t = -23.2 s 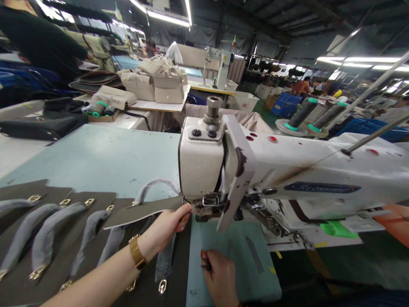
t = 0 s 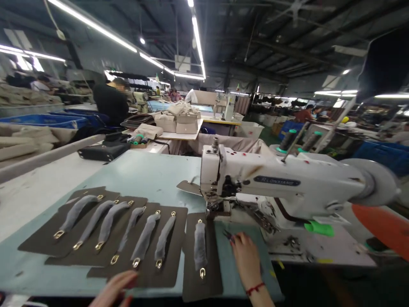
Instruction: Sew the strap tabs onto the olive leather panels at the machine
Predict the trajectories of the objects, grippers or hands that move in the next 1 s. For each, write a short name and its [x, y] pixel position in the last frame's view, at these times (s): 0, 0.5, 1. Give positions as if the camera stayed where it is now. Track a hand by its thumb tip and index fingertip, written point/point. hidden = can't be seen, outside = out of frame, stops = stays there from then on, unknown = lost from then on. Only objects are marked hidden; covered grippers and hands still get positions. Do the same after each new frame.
olive leather panel with wrapped strap: [201, 254] [202, 259] [207, 268]
small dark thread snips: [229, 236] [257, 291] [251, 298]
right hand: [234, 240]/[232, 239] [250, 284]/[247, 288] [243, 290]/outside

